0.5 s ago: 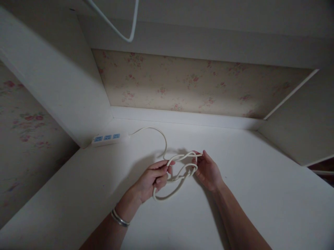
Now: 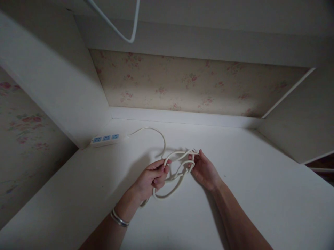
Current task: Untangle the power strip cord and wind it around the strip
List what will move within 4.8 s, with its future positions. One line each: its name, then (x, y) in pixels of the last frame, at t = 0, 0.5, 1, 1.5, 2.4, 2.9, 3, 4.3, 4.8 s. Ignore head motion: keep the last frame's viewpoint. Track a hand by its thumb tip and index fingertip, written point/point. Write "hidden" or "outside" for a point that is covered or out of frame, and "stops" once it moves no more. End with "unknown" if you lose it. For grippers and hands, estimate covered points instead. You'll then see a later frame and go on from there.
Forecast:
left hand: (167, 170)/(170, 163) (163, 168)/(166, 159) (158, 160)/(162, 155) (158, 156)/(162, 156) (165, 161)/(163, 159) (168, 162)/(170, 163) (170, 165)/(171, 165) (171, 164)/(172, 163) (172, 164)/(174, 161)
right hand: (199, 150)/(191, 153) (193, 155)/(186, 156) (190, 159)/(193, 158) (189, 160)/(192, 153) (194, 156)/(195, 152) (180, 166)/(181, 159) (181, 165)/(184, 158) (181, 167)/(181, 156) (183, 169)/(181, 157)

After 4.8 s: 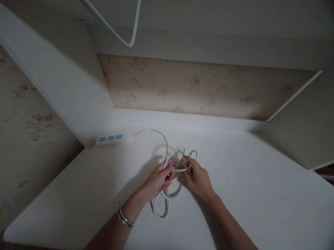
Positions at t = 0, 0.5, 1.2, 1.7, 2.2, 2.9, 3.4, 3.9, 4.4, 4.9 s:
white power strip cord with plug: (175, 169) (171, 168) (183, 159) (197, 156) (186, 159) (176, 166) (169, 165) stops
left hand: (174, 165)/(176, 161) (179, 172)/(181, 161) (160, 158)/(161, 164) (149, 152)/(151, 158) (145, 154)/(141, 151) (168, 167)/(169, 165) (170, 168)/(172, 167) (172, 168)/(172, 166) stops
right hand: (185, 170)/(183, 158) (174, 156)/(170, 159) (284, 113)/(276, 108) (290, 152)/(289, 152) (240, 157)/(239, 160) (181, 174)/(182, 178) (175, 171)/(175, 175) (182, 162)/(179, 160) (185, 160)/(182, 159) (185, 160)/(182, 159)

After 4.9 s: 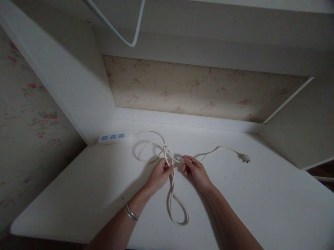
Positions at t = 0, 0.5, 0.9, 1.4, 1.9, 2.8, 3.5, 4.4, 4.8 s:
white power strip cord with plug: (170, 161) (173, 162) (174, 161) (176, 161) (181, 165) (184, 166) (180, 165) (177, 167) (175, 167)
left hand: (175, 166)/(172, 164) (174, 166)/(170, 163) (178, 170)/(173, 168) (176, 165)/(175, 165) (170, 162)/(173, 164) (159, 153)/(155, 163) (161, 155)/(164, 157) (166, 158)/(168, 160) (166, 159)/(168, 161)
right hand: (185, 158)/(182, 158) (185, 159)/(182, 158) (180, 162)/(175, 162) (188, 158)/(185, 159) (195, 154)/(194, 158) (200, 159)/(203, 152) (197, 160)/(197, 153) (195, 157)/(194, 155) (195, 157)/(192, 157)

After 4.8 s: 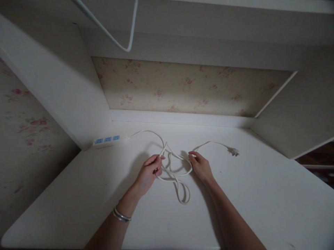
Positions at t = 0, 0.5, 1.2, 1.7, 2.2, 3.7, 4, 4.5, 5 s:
white power strip cord with plug: (171, 165) (174, 162) (195, 156) (203, 158) (191, 166) (168, 170) (171, 170) (165, 168) (187, 164)
left hand: (161, 158)/(163, 160) (165, 164)/(171, 161) (168, 169)/(171, 171) (150, 156)/(153, 155) (156, 162)/(158, 160) (178, 184)/(179, 190) (180, 186)/(180, 190) (179, 187)/(181, 189) (176, 176)/(177, 183)
right hand: (190, 155)/(188, 155) (184, 157)/(179, 157) (241, 133)/(237, 134) (278, 145)/(281, 154) (235, 179)/(224, 174) (169, 183)/(161, 185) (174, 161)/(173, 155) (167, 166)/(166, 166) (201, 123)/(198, 122)

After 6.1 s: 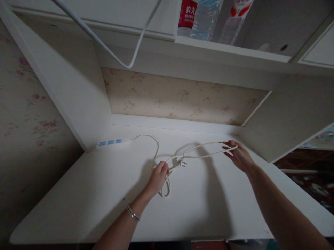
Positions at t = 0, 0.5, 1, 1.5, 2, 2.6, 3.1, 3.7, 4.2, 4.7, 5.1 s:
white power strip cord with plug: (180, 158) (178, 160) (178, 162) (176, 169) (176, 166) (177, 167) (178, 166) (176, 167) (175, 169) (170, 169) (169, 169)
left hand: (167, 164)/(168, 172) (170, 166)/(171, 173) (170, 165)/(172, 169) (168, 165)/(171, 168) (172, 169)/(174, 172) (172, 169)/(174, 173) (174, 172)/(174, 179) (174, 172)/(172, 179) (176, 174)/(176, 169) (171, 165)/(170, 170) (168, 162)/(169, 166)
right hand: (230, 142)/(229, 143) (228, 164)/(223, 159) (198, 167)/(192, 164) (182, 169)/(179, 157) (183, 159)/(182, 158) (182, 162)/(179, 162) (186, 162)/(184, 159) (186, 162)/(184, 158) (181, 164)/(178, 160) (174, 166)/(170, 162) (173, 166)/(171, 164)

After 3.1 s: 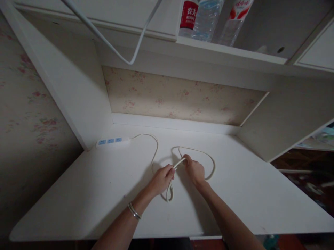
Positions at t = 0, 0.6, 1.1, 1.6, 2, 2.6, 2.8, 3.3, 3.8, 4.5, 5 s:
white power strip cord with plug: (177, 165) (176, 165) (175, 167) (170, 168) (169, 167) (171, 167) (171, 168) (170, 168) (176, 169) (182, 173) (181, 170)
left hand: (175, 170)/(174, 177) (175, 170)/(172, 177) (176, 172)/(176, 167) (171, 163)/(170, 168) (168, 160)/(169, 164) (170, 161)/(174, 163) (170, 161)/(173, 164) (171, 164)/(169, 160) (173, 165)/(174, 167) (181, 187)/(180, 172) (179, 178)/(180, 177)
right hand: (186, 160)/(184, 157) (185, 160)/(184, 156) (181, 162)/(178, 159) (174, 164)/(170, 160) (173, 164)/(171, 162) (174, 167)/(173, 161) (176, 168)/(174, 159) (173, 170)/(171, 161) (198, 144)/(192, 144) (235, 154)/(239, 154) unknown

